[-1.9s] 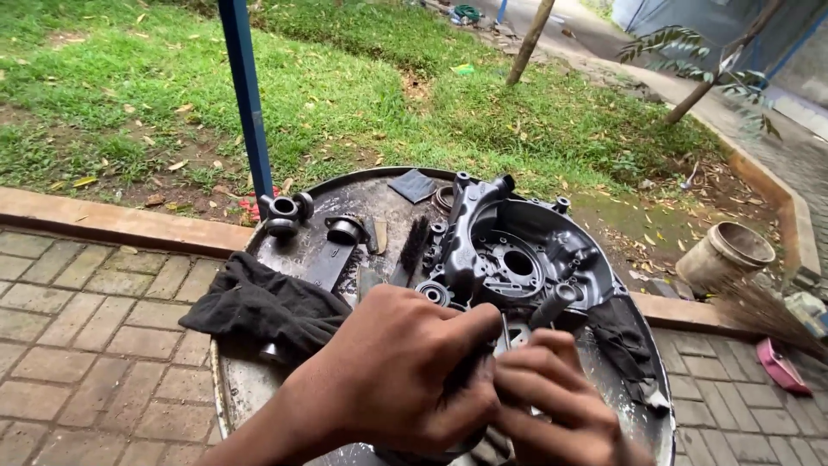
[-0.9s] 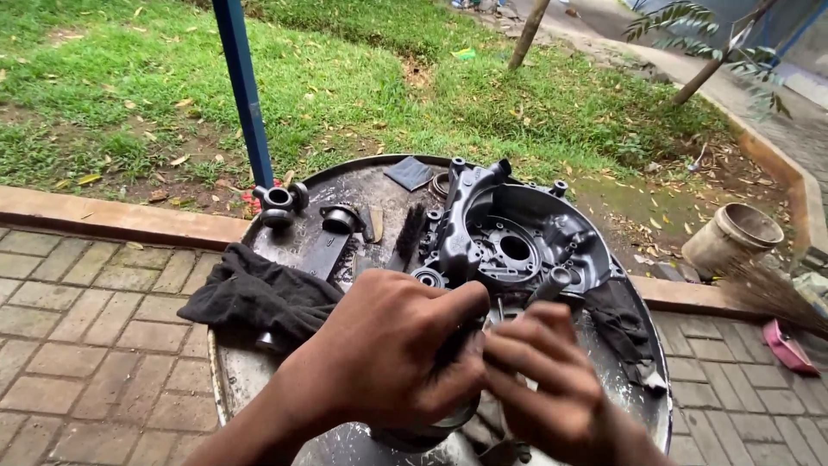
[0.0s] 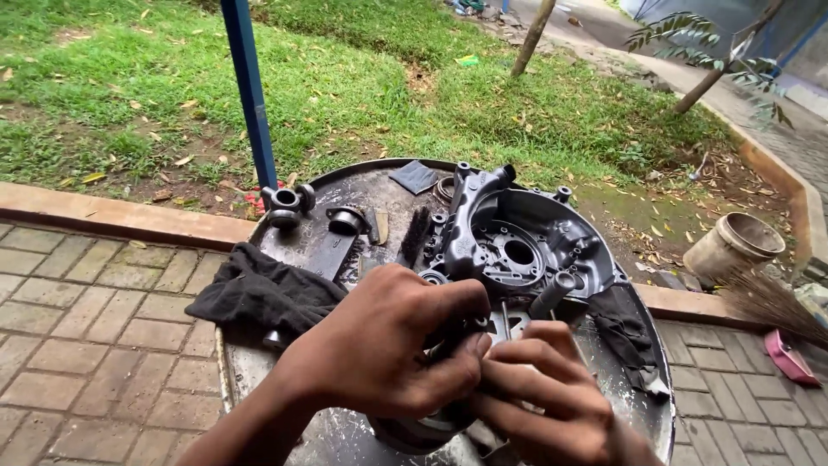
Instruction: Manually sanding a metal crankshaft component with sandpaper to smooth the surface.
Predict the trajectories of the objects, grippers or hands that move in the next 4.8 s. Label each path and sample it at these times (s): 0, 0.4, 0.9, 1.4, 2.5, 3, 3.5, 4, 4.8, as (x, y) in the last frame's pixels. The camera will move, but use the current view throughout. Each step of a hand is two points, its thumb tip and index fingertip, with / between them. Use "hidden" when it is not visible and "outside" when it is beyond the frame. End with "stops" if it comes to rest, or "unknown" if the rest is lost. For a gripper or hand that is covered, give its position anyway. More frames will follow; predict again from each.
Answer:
metal crankshaft: (430, 395) (426, 388) (430, 388) (439, 396) (441, 399) (446, 397) (450, 403) (447, 413) (443, 403)
small piece of gray sandpaper: (505, 326) (499, 316) (501, 314) (501, 315) (506, 326) hidden hidden hidden (521, 320)
left hand: (485, 348)/(452, 344) (488, 332)/(448, 334) (490, 331)/(451, 328) (498, 345)/(458, 343) (498, 350)/(462, 344) (502, 349)/(467, 340) (500, 361)/(470, 345) (499, 374)/(469, 360) (489, 355)/(461, 356)
right hand: (487, 410)/(473, 388) (489, 380)/(466, 363) (496, 372)/(477, 365) (500, 375)/(486, 374) (495, 390)/(485, 387) (498, 398)/(482, 395) (504, 386)/(498, 390) (510, 387)/(486, 386) (533, 331)/(514, 332)

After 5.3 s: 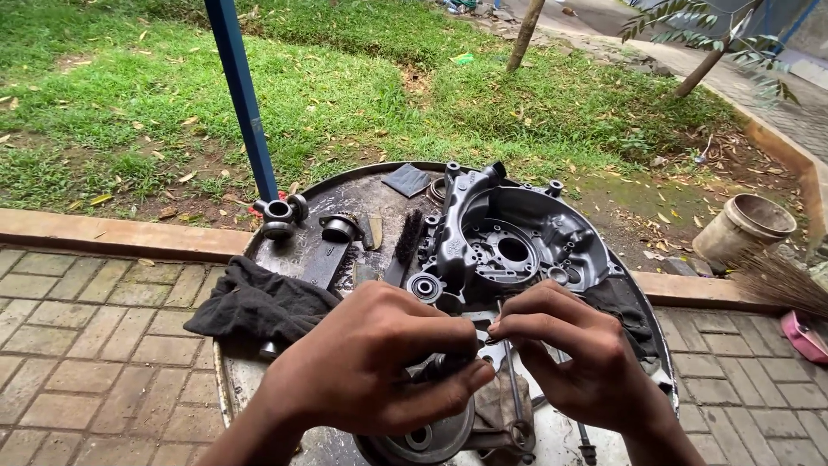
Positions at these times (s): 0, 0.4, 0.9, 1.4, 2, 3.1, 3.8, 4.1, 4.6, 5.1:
metal crankshaft: (422, 412) (417, 401) (408, 409) (418, 410) (429, 425) (452, 421) (419, 405) (419, 404) (417, 398) (418, 384)
small piece of gray sandpaper: (497, 324) (488, 325) (487, 328) (490, 332) (489, 329) (485, 337) (487, 328) (485, 321) stops
left hand: (493, 372)/(451, 373) (486, 364)/(443, 366) (452, 392)/(427, 377) (467, 386)/(440, 384) (476, 407)/(452, 402) (475, 417)/(455, 413) (468, 364)/(448, 369) (471, 362)/(450, 367) (474, 335)/(445, 347) (474, 316)/(442, 331)
right hand: (515, 331)/(493, 330) (503, 334)/(488, 331) (503, 339)/(483, 337) (490, 391)/(474, 387) (482, 425)/(493, 432) (498, 411)/(509, 419) (473, 405)/(470, 401) (477, 383)/(475, 385) (478, 369)/(465, 374) (487, 368)/(469, 370)

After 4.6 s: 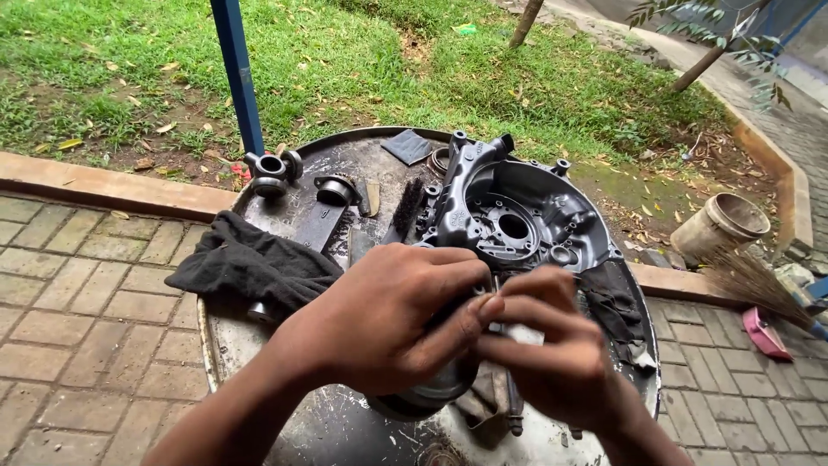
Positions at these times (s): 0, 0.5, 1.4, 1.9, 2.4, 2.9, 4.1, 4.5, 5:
metal crankshaft: (427, 369) (427, 355) (429, 355) (439, 373) (434, 369) (436, 370) (420, 368) (428, 365) (445, 375)
small piece of gray sandpaper: (497, 293) (498, 289) (495, 288) (500, 271) (495, 292) (499, 288) (490, 287) (488, 284) (503, 296)
left hand: (494, 308)/(457, 319) (492, 289)/(452, 302) (478, 297)/(451, 300) (493, 325)/(468, 320) (489, 323)/(460, 321) (491, 321)/(458, 318) (481, 301)/(454, 299) (482, 305)/(455, 303) (499, 330)/(474, 322)
right hand: (487, 344)/(471, 348) (496, 343)/(476, 344) (508, 328)/(476, 330) (511, 327)/(494, 340) (494, 350)/(484, 347) (501, 355)/(482, 349) (503, 357)/(476, 354) (506, 339)/(476, 334) (503, 370)/(481, 373)

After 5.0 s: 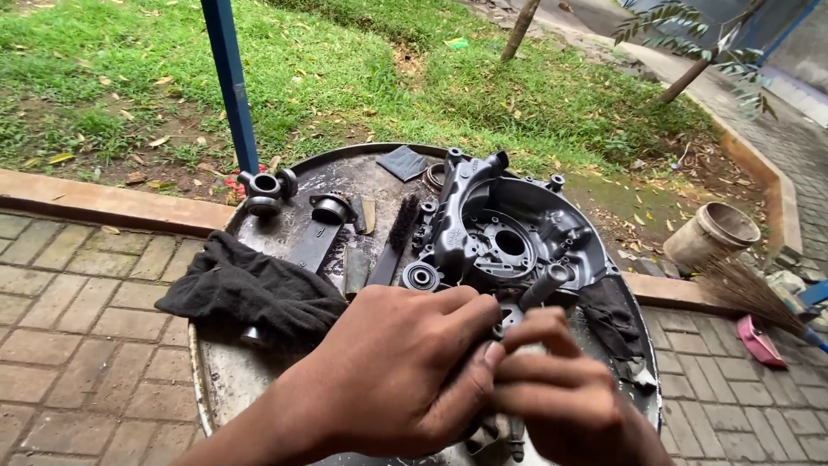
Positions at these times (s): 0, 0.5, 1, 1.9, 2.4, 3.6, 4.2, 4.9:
metal crankshaft: (442, 408) (441, 399) (434, 393) (436, 411) (434, 405) (427, 404) (423, 402) (417, 402)
left hand: (497, 359)/(471, 350) (494, 349)/(461, 348) (485, 340)/(451, 343) (493, 353)/(459, 354) (491, 348)/(455, 343) (490, 336)/(452, 333) (488, 332)/(451, 328) (487, 326)/(447, 324)
right hand: (502, 401)/(479, 401) (511, 366)/(485, 365) (510, 370)/(478, 367) (504, 377)/(480, 379) (497, 385)/(480, 392) (506, 385)/(473, 386) (495, 404)/(464, 393) (486, 402)/(462, 391)

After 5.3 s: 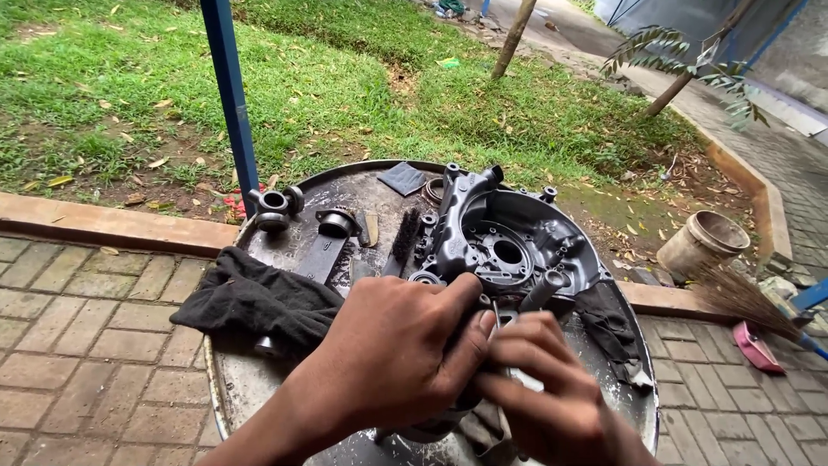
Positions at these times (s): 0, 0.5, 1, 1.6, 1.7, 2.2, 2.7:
metal crankshaft: (431, 392) (431, 394) (429, 391) (429, 395) (427, 394) (426, 396) (415, 370)
left hand: (492, 324)/(456, 324) (491, 326)/(455, 325) (489, 323)/(453, 324) (486, 327)/(452, 324) (485, 326)/(451, 323) (478, 328)/(445, 323) (465, 298)/(430, 297)
right hand: (498, 390)/(470, 378) (495, 395)/(470, 376) (494, 403)/(467, 381) (489, 394)/(464, 375) (486, 408)/(460, 386) (493, 375)/(470, 359) (485, 267)/(464, 255)

